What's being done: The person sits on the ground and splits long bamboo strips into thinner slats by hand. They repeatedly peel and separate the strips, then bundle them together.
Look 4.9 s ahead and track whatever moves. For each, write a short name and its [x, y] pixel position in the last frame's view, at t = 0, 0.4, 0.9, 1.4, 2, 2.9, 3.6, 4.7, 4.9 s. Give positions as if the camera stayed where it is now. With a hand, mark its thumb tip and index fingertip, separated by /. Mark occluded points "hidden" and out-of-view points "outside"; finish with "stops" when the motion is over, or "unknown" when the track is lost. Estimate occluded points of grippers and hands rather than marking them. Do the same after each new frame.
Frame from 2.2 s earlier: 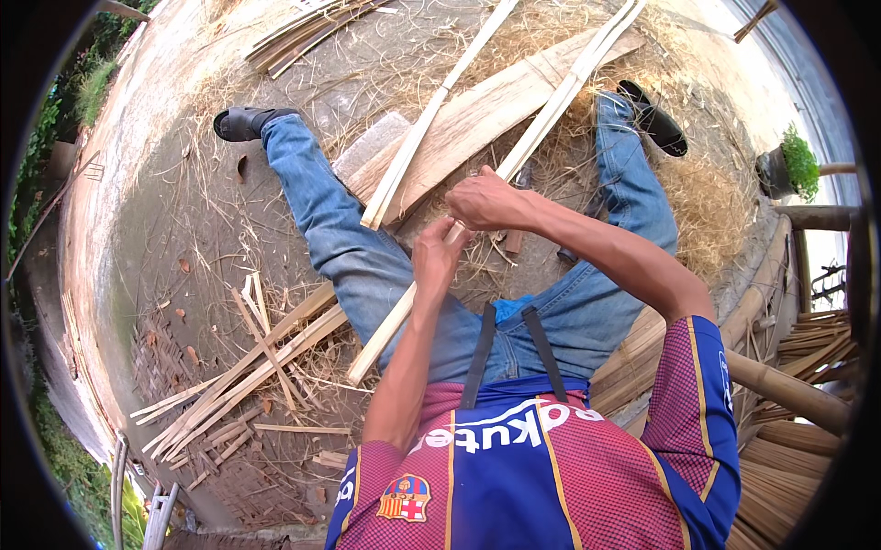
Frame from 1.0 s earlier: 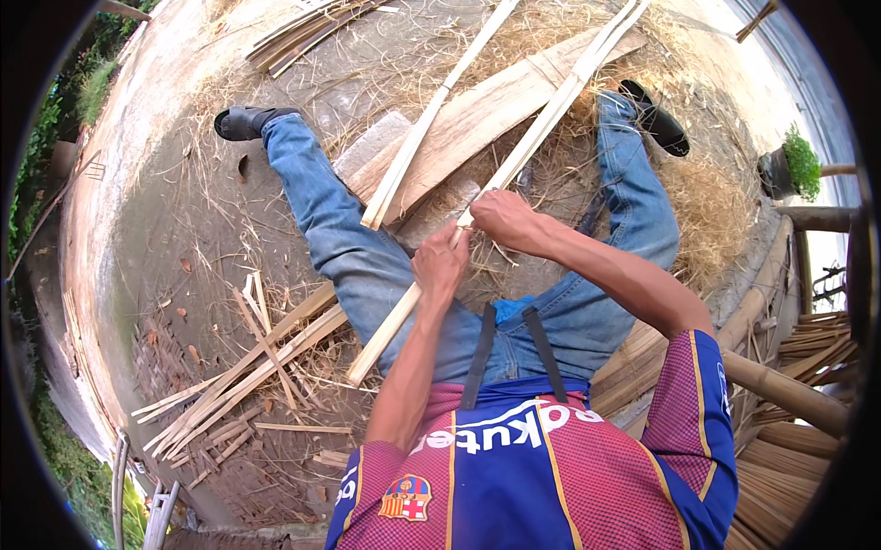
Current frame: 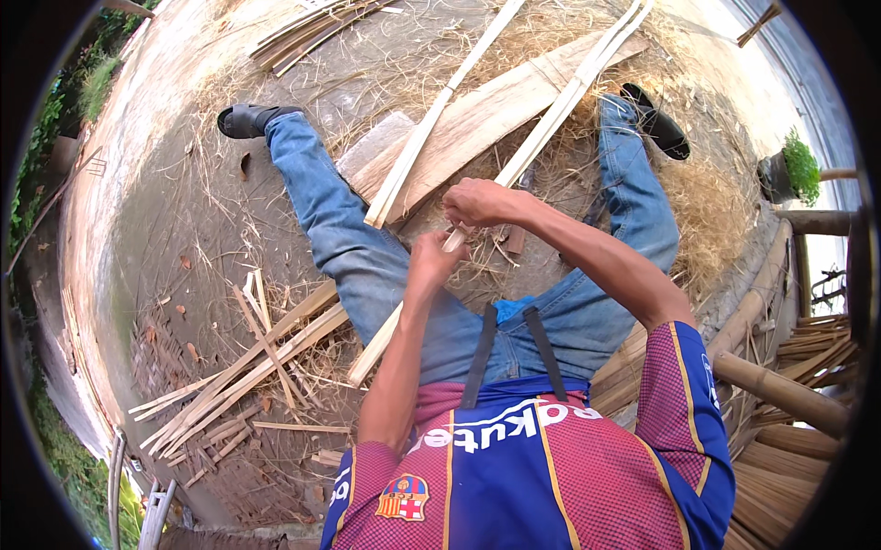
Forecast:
tied bundle of pale bamboo slats: [509, 173] [509, 175] [518, 158] [514, 162] [509, 161] [501, 156] [500, 153] [516, 164] [513, 165]
left hand: [464, 251]/[456, 246] [468, 247]/[454, 237] [464, 217]/[461, 217] [457, 215]/[455, 216] [455, 217]/[453, 218] [478, 219]/[461, 205] [484, 227]/[459, 213] [465, 221]/[470, 219] [463, 223]/[466, 218]
right hand: [450, 217]/[463, 218] [471, 218]/[477, 211] [481, 183]/[489, 182] [505, 159]/[534, 148] [501, 141]/[517, 133] [499, 135]/[510, 126] [497, 134]/[508, 125] [478, 225]/[483, 223] [471, 235]/[476, 235]

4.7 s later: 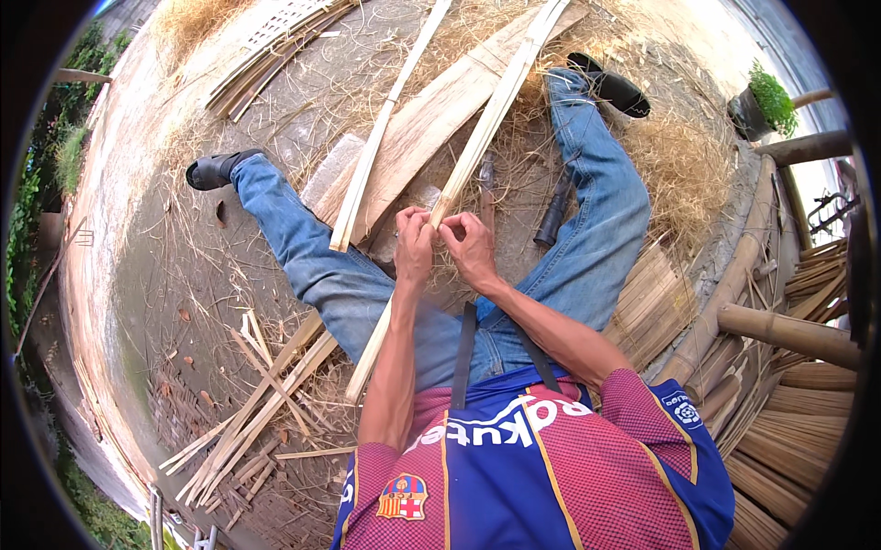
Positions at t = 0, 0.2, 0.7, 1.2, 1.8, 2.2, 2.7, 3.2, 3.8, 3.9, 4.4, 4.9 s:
tied bundle of pale bamboo slats: [468, 159] [465, 161] [470, 153] [470, 157] [465, 160] [466, 159] [448, 158] [438, 162] [438, 163] [437, 163] [456, 168] [465, 170]
left hand: [429, 226]/[434, 223] [427, 228]/[431, 223] [432, 227]/[428, 216] [421, 225]/[404, 198] [420, 231]/[414, 230] [420, 228]/[417, 225] [418, 228]/[414, 223] [433, 232]/[422, 224] [437, 233]/[422, 223] [437, 235]/[424, 224] [441, 241]/[430, 230] [444, 236]/[432, 228]
right hand: [443, 227]/[448, 224] [437, 238]/[443, 237] [462, 161]/[481, 153] [456, 163]/[485, 150] [455, 162]/[485, 151] [455, 157]/[473, 149] [457, 133]/[448, 142] [444, 135]/[436, 144] [444, 135]/[437, 142] [443, 135]/[435, 142] [462, 158]/[464, 154] [444, 238]/[447, 229]

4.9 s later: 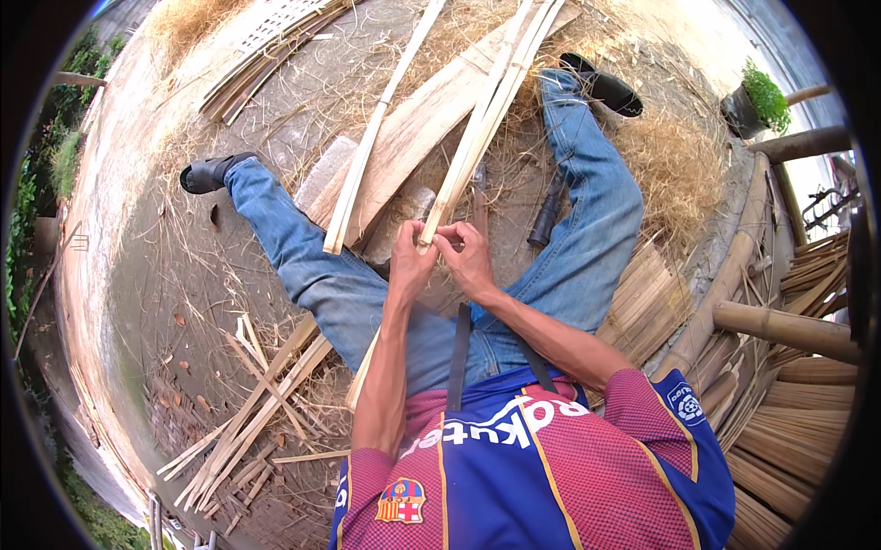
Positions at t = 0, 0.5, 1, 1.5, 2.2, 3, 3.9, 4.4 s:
tied bundle of pale bamboo slats: [458, 172] [464, 175] [476, 157] [461, 156] [402, 136] [398, 78] [384, 112] [384, 112]
short thin bamboo stick: [264, 381] [264, 381] [264, 381] [264, 381] [264, 381] [264, 381] [268, 377] [263, 426]
left hand: [437, 238]/[426, 230] [416, 235]/[396, 213] [434, 227]/[431, 242] [409, 266]/[408, 277] [376, 326]/[356, 343] [371, 181]/[348, 170] [305, 415]/[296, 418] [305, 431]/[299, 436]
right hand: [438, 240]/[441, 231] [439, 249]/[444, 249] [440, 246]/[448, 247] [459, 137]/[448, 146] [438, 24]/[420, 35] [473, 173]/[464, 182] [475, 204]/[473, 211] [475, 210]/[476, 219]

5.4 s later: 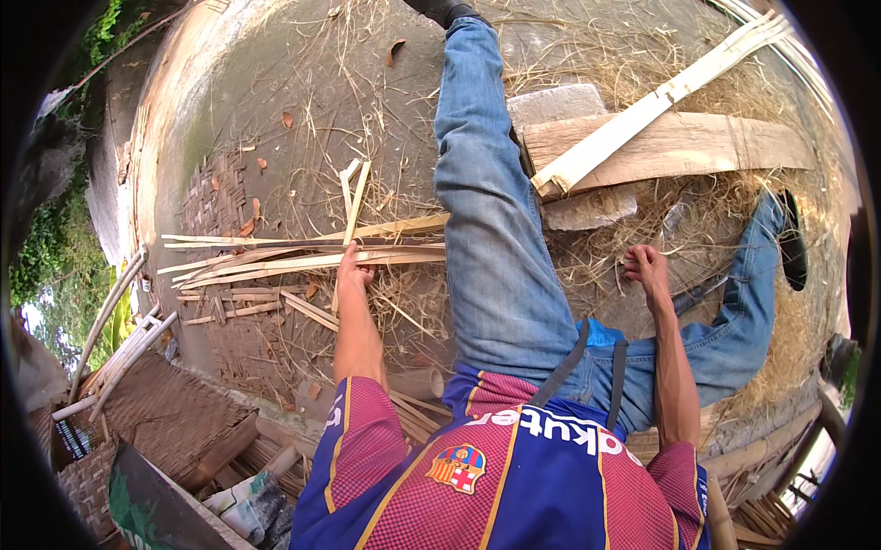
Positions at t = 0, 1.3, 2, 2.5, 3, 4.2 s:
bunch of long loose bamboo strips: [392, 249] [418, 199] [450, 184] [561, 241] [629, 219] [627, 207]
left hand: [352, 235]/[355, 242] [362, 198]/[360, 206] [479, 149]/[493, 140] [721, 339]/[724, 336] [417, 255]/[415, 235] [429, 254]/[422, 240]
right hand: [639, 246]/[632, 252] [643, 252]/[636, 258] [609, 230]/[597, 229] [719, 223]/[695, 212] [797, 191]/[784, 197] [741, 171]/[734, 179]

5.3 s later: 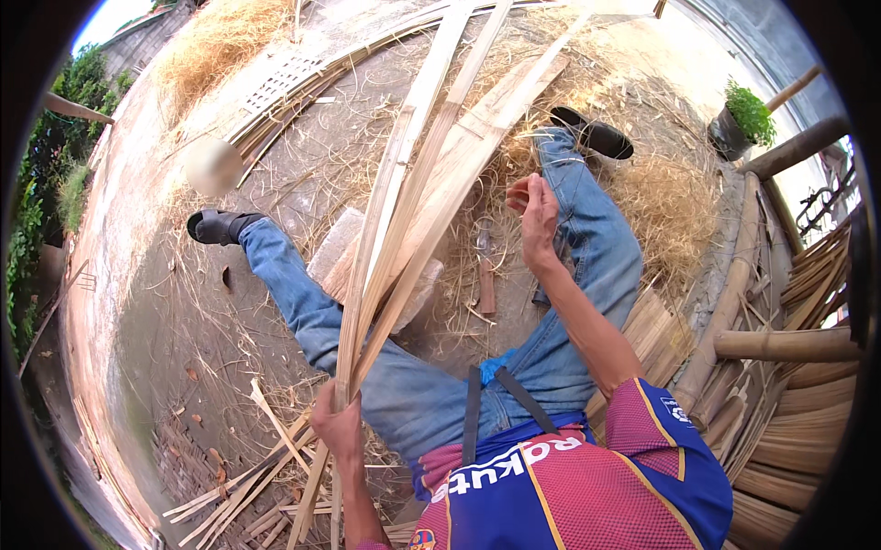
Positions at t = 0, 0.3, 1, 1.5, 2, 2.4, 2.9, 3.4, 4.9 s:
bunch of long loose bamboo strips: [396, 245] [411, 202] [440, 253] [426, 269] [436, 268] [429, 280] [429, 286] [429, 281] [440, 259]
left hand: [356, 390]/[342, 381] [445, 211]/[423, 211] [417, 371]/[397, 350] [398, 369]/[398, 377] [395, 360]/[388, 361] [396, 359]/[390, 361] [398, 358]/[390, 362] [410, 362]/[388, 357] [384, 330]/[382, 330]
right hand: [534, 177]/[518, 186] [408, 316]/[389, 313] [452, 205]/[430, 213] [446, 225]/[455, 225] [475, 212]/[488, 203] [410, 300]/[411, 292] [393, 311]/[399, 305] [390, 329]/[395, 320] [483, 241]/[466, 249]

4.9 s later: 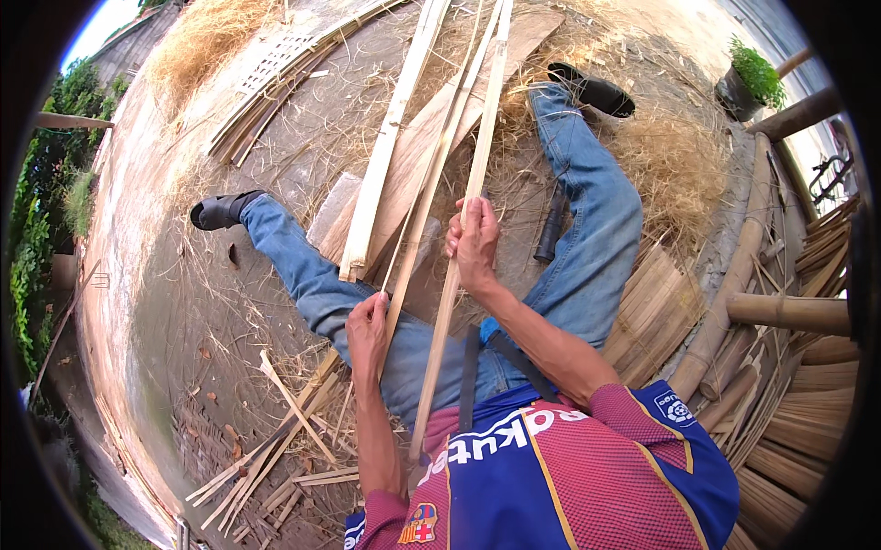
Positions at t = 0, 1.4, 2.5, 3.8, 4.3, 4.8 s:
bunch of long loose bamboo strips: [434, 220] [412, 228] [420, 236] [421, 211] [416, 201] [414, 195]
left hand: [381, 296]/[381, 296] [390, 305]/[383, 285] [397, 304]/[404, 299] [412, 311]/[398, 300] [408, 316]/[397, 299] [407, 330]/[392, 303]
right hand: [476, 199]/[459, 209] [410, 235]/[406, 235] [435, 216]/[434, 226] [424, 206]/[436, 206] [417, 185]/[423, 183] [411, 189]/[416, 189]

